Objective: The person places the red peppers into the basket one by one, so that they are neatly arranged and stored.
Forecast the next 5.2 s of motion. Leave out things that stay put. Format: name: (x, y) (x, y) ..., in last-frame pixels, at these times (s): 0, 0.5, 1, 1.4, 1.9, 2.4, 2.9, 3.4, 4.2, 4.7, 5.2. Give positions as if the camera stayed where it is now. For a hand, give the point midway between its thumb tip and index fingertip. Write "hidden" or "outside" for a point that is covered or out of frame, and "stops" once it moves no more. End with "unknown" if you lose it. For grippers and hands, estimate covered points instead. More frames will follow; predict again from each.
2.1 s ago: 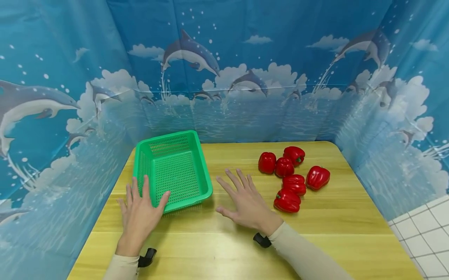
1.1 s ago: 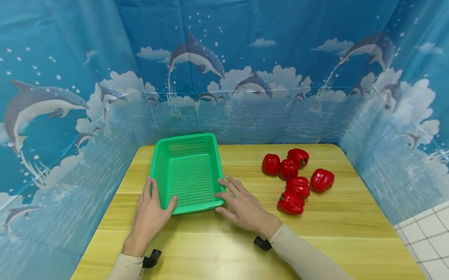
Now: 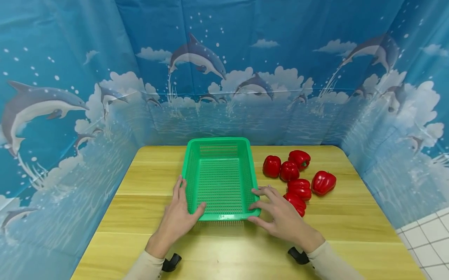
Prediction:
red bell pepper: (295, 205) (295, 205) (295, 205) (292, 205) (290, 205) (281, 186) (267, 165) (241, 153) (212, 153) (208, 156) (209, 157)
right hand: (256, 215) (265, 213) (290, 200) (292, 205) (292, 205) (287, 187) (271, 164) (246, 152) (217, 153) (213, 155) (217, 155)

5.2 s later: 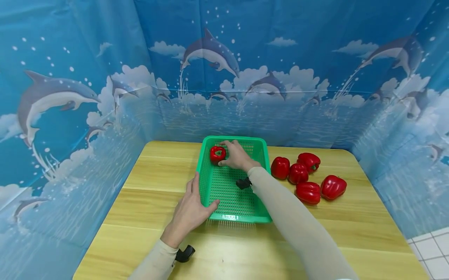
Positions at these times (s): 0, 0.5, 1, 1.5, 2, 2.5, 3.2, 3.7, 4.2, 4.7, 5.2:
red bell pepper: (280, 167) (280, 167) (280, 167) (280, 167) (280, 167) (281, 167) (281, 167) (282, 161) (282, 159) (282, 155) (277, 151)
right hand: (226, 153) (236, 153) (253, 152) (270, 151) (281, 158) (282, 166) (282, 170) (284, 164) (282, 160) (283, 158) (277, 153)

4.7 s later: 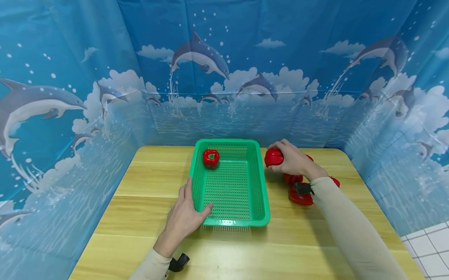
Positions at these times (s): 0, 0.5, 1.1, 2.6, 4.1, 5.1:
red bell pepper: (274, 157) (269, 153) (253, 153) (229, 157) stops
right hand: (276, 159) (269, 154) (255, 153) (234, 156) (233, 158) (238, 154)

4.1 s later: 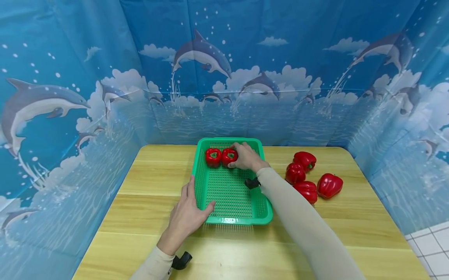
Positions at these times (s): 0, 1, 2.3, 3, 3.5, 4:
right hand: (236, 157) (240, 153) (260, 158) (281, 163) (293, 167) (294, 171)

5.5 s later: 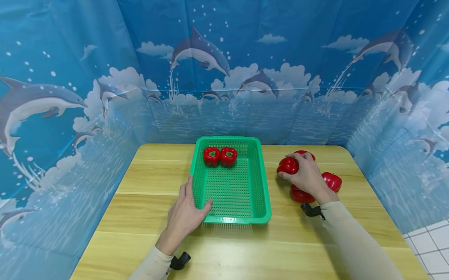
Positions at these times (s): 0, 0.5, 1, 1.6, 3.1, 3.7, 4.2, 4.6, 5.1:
red bell pepper: (288, 166) (285, 165) (281, 163) (275, 161) (251, 163) (239, 163) (228, 165) (221, 167) (214, 168)
right hand: (290, 164) (288, 163) (286, 159) (279, 159) (256, 161) (244, 160) (235, 163) (227, 166) (221, 167)

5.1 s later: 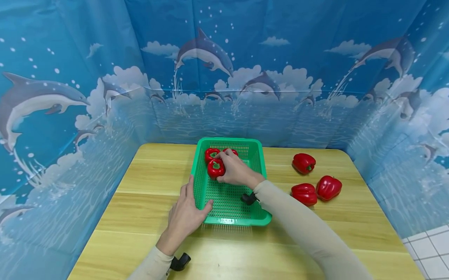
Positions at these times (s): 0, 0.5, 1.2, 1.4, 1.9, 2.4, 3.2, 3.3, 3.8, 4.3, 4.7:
right hand: (222, 168) (220, 170) (219, 171) (218, 171) (219, 170) (220, 170) (235, 171) (238, 172) (251, 172) (257, 172) (265, 174)

